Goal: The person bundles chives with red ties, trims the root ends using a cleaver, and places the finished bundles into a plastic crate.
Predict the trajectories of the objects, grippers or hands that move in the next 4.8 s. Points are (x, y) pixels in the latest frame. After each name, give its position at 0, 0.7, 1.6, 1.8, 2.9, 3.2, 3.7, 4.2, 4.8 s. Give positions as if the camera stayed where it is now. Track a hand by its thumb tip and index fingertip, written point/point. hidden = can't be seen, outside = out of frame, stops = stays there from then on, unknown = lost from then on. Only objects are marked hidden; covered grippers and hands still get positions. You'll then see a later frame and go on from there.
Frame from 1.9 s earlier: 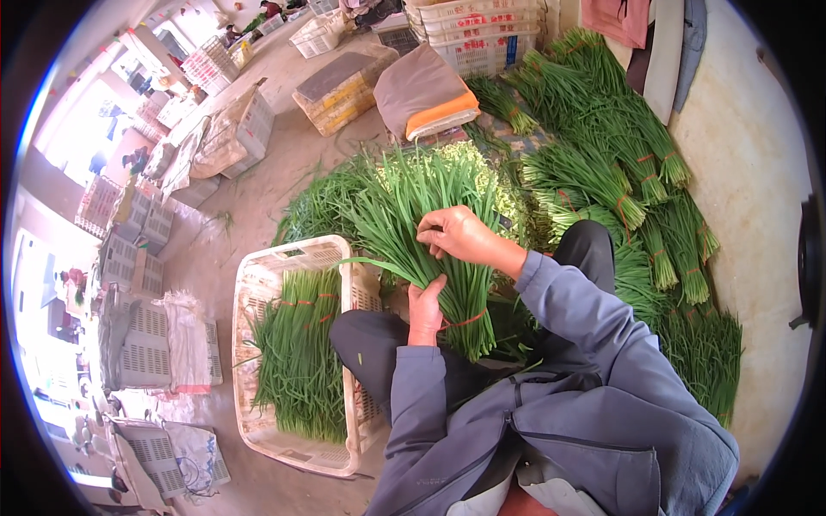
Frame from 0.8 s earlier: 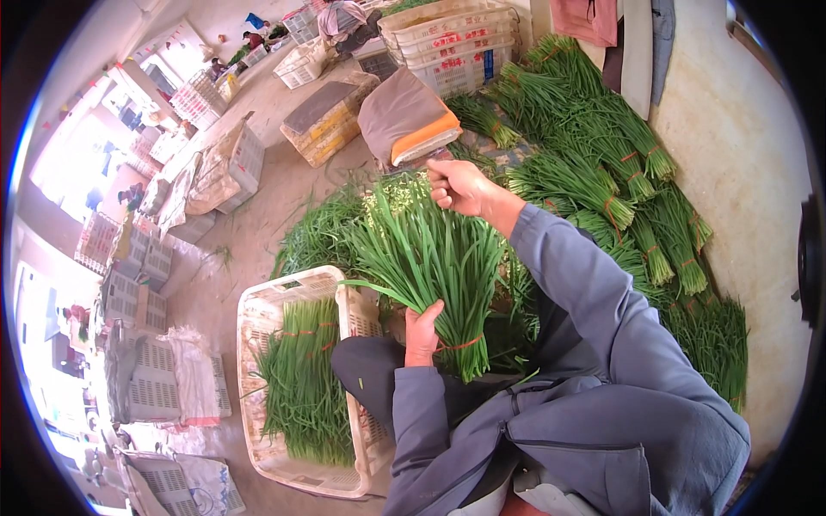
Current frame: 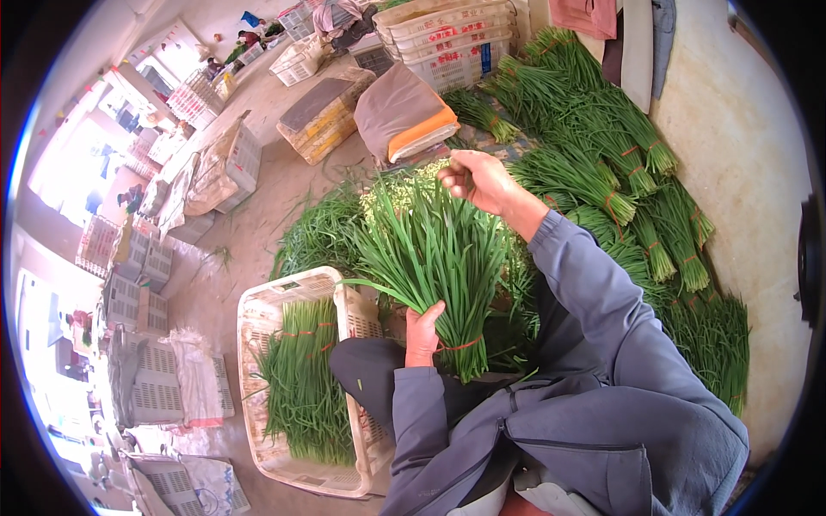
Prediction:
chive bundle with red tie: (439, 273) (440, 277) (430, 277) (426, 276) (418, 270) (424, 277) (442, 253) (407, 276) (416, 272)
left hand: (439, 305)/(434, 286) (445, 306)/(442, 288) (437, 302)/(432, 285) (420, 287)/(420, 271) (397, 288)/(414, 272) (404, 285)/(415, 271) (383, 300)/(397, 296) (410, 288)/(421, 275) (419, 290)/(432, 276)
right hand: (453, 153)/(449, 163) (423, 210)/(419, 208) (449, 220)/(443, 227) (500, 307)/(488, 281) (431, 307)/(437, 275) (440, 301)/(441, 278) (451, 278)/(451, 259) (450, 319)/(463, 257) (417, 249)/(419, 247)

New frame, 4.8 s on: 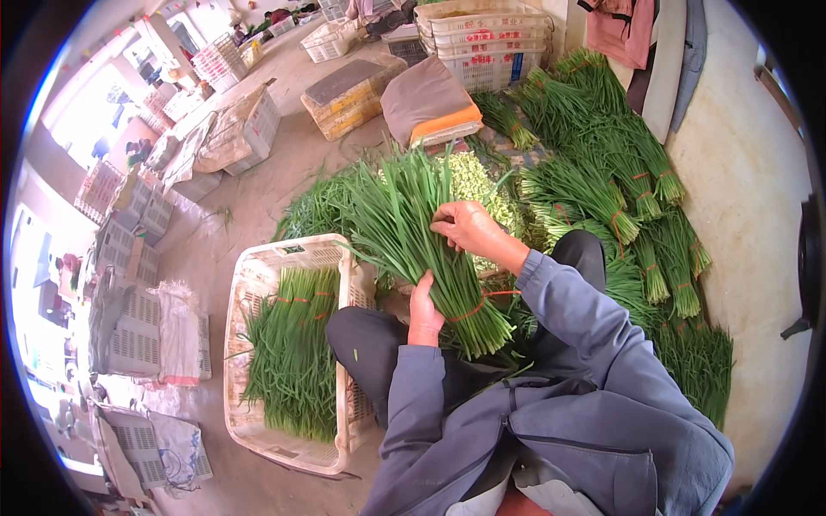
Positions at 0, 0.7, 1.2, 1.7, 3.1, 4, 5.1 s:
chive bundle with red tie: (426, 252) (434, 250) (433, 250) (449, 253) (410, 260) (417, 269) (403, 265)
left hand: (427, 270)/(440, 258) (442, 279)/(447, 267) (439, 280)/(443, 266) (454, 288)/(451, 267) (394, 265)/(412, 252) (400, 270)/(422, 258) (413, 268)/(429, 257)
right hand: (436, 225)/(436, 225) (436, 202)/(433, 198) (454, 186)/(450, 198) (429, 160)/(424, 153) (513, 256)/(511, 242) (461, 270)/(456, 270) (462, 358)/(463, 349)

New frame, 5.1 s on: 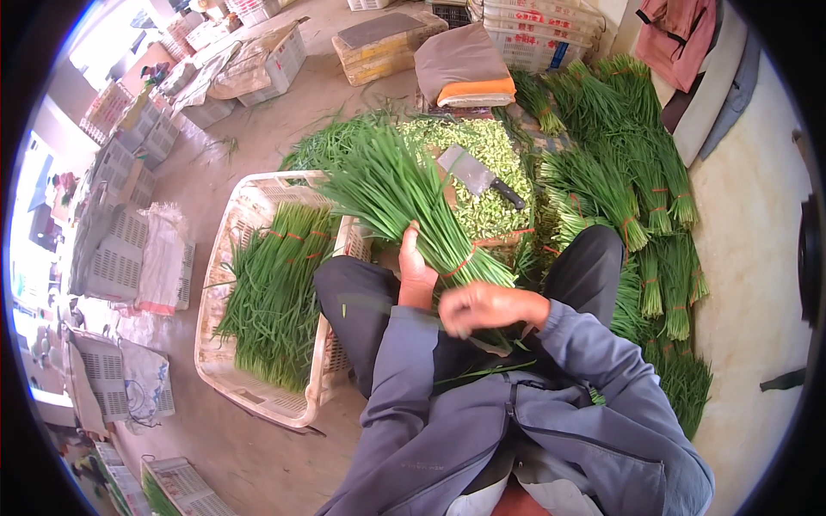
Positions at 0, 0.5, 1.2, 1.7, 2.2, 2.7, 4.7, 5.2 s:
chive bundle with red tie: (416, 215) (426, 216) (444, 203) (433, 220) (424, 219) (423, 221) (372, 210) (418, 195)
left hand: (426, 220)/(444, 213) (421, 221)/(440, 209) (434, 227)/(439, 214) (418, 224)/(430, 214) (410, 222)/(419, 212) (406, 224)/(415, 212) (360, 220)/(367, 202) (412, 224)/(418, 210)
right hand: (462, 321)/(464, 312) (461, 224)/(467, 224) (458, 215)/(472, 190) (477, 247)/(479, 233) (484, 284)/(488, 279) (492, 285)/(493, 280) (542, 365)/(544, 362) (435, 231)/(465, 188)

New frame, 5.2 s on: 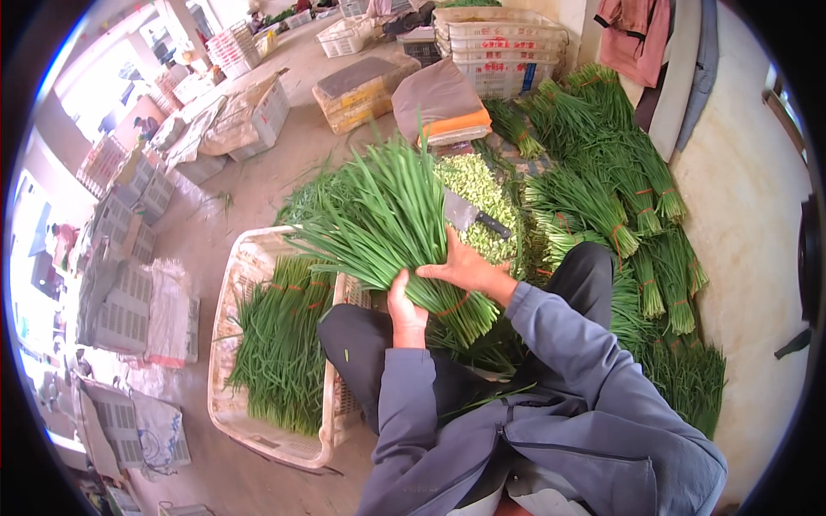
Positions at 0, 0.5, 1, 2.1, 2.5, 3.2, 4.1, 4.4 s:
chive bundle with red tie: (403, 239) (427, 257) (442, 261) (442, 270) (440, 269) (452, 252) (427, 259) (420, 266)
left hand: (400, 268)/(406, 253) (434, 279)/(420, 264) (440, 281)/(425, 262) (449, 284)/(435, 264) (448, 283)/(435, 265) (446, 276)/(437, 269) (432, 281)/(422, 263) (419, 279)/(413, 264)
right hand: (422, 272)/(447, 225) (446, 315)/(457, 277) (489, 209)/(491, 210) (444, 241)/(443, 233) (459, 232)/(454, 221) (414, 275)/(420, 285) (459, 212)/(461, 208) (519, 200)/(512, 204)

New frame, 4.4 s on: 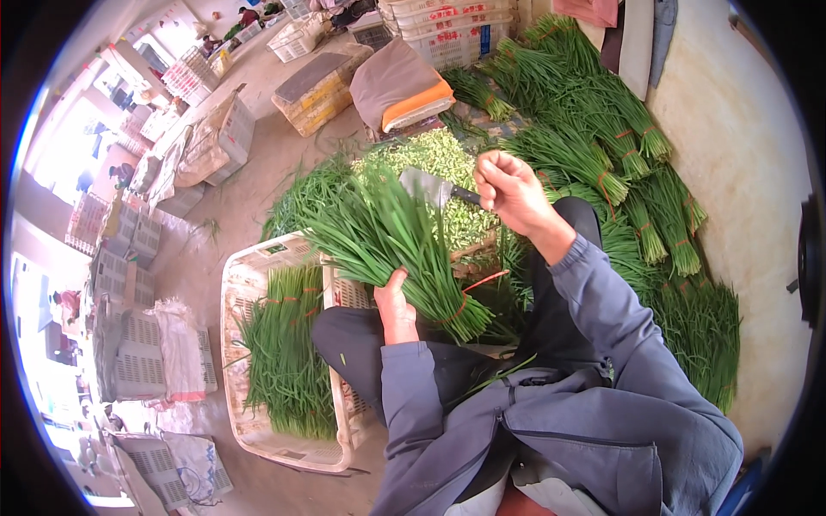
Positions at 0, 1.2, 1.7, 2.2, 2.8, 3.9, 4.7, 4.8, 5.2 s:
chive bundle with red tie: (400, 254) (400, 248) (411, 252) (452, 220) (433, 134) (337, 156) (177, 247) (154, 298) (263, 330)
left hand: (401, 267)/(393, 253) (398, 263)/(393, 249) (393, 264)/(391, 249) (327, 233)/(325, 227) (530, 242)/(525, 207) (266, 361)/(261, 352) (294, 297)/(282, 305) (297, 297)/(286, 307) (297, 296)/(279, 299)
right hand: (479, 169)/(474, 175) (417, 258)/(420, 253) (463, 180)/(458, 184) (504, 237)/(489, 206) (523, 131)/(481, 97) (365, 141)/(343, 152) (180, 257)/(166, 236) (188, 287)/(165, 271) (262, 306)/(255, 315)

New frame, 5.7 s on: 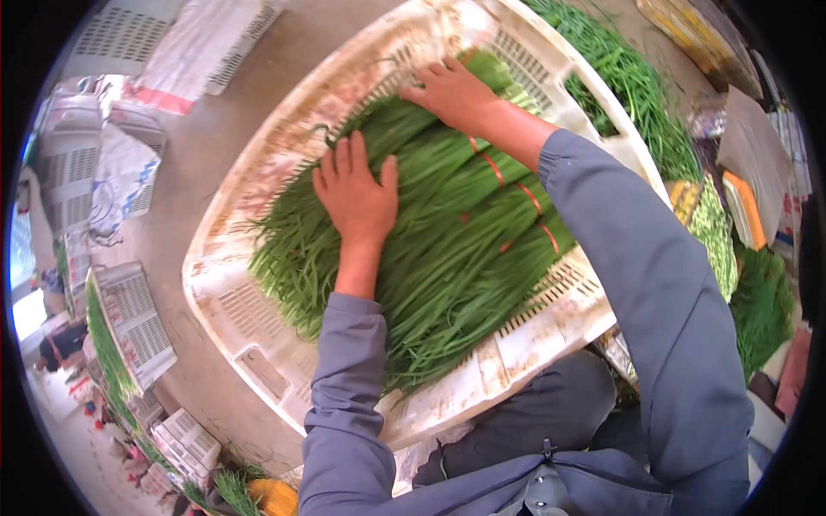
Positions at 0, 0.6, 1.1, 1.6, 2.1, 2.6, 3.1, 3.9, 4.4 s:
chive bundle with red tie: hidden hidden (541, 495) (513, 453) (574, 507) (699, 465) (624, 297) (619, 292) (619, 300)
cleaver with black handle: (692, 317) (692, 317) (692, 317) (692, 317) (692, 317) (694, 323) (697, 330) (704, 383) (695, 339)
left hand: (388, 159)/(355, 133) (366, 149)/(338, 123) (418, 206)/(397, 177) (533, 202)/(533, 149) (673, 402)/(716, 334) unknown
right hand: (430, 98)/(406, 88) (704, 363)/(733, 334) (557, 504)/(556, 500) (517, 445)/(496, 457) outside/(587, 504) (706, 469)/(700, 443) (677, 357)/(680, 348) (670, 404)/(672, 406) (662, 370)/(661, 367)

